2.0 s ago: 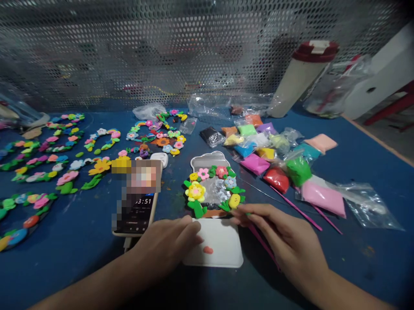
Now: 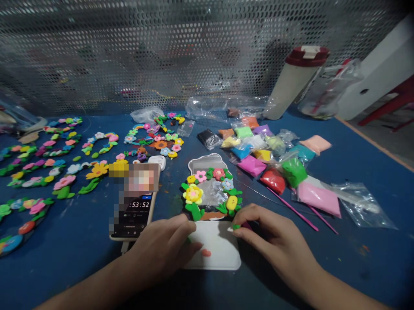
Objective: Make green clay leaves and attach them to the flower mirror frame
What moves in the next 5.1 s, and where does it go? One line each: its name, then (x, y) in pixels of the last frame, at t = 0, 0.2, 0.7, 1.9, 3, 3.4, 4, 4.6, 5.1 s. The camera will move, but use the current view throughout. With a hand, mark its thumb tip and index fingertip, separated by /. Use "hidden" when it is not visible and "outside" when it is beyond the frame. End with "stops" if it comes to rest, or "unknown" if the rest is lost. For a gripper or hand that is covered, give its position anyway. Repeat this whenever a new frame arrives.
small green clay piece: (236, 227) (239, 228) (235, 230) (235, 235) hidden hidden (245, 235) (249, 233) (252, 231)
left hand: (198, 239)/(194, 235) (195, 239)/(194, 233) (191, 231)/(196, 230) (190, 232)/(187, 239) (190, 235)/(183, 246) stops
right hand: (234, 227)/(234, 231) (239, 226)/(238, 236) (236, 232)/(226, 234) (234, 235)/(231, 241) (240, 223)/(234, 233) (232, 239)/(238, 244) (232, 243)/(236, 246) (231, 247)/(236, 252) (238, 235)/(236, 239)

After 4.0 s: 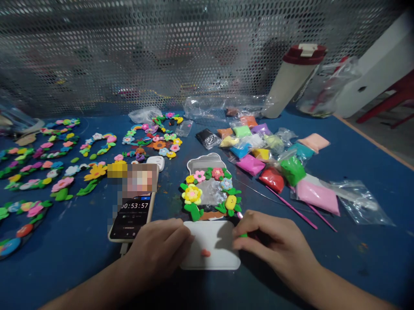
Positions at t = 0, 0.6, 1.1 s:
small green clay piece: (244, 235) (248, 233) (251, 231)
right hand: (231, 243)/(235, 246) (230, 247)/(235, 252) (237, 235)/(235, 238)

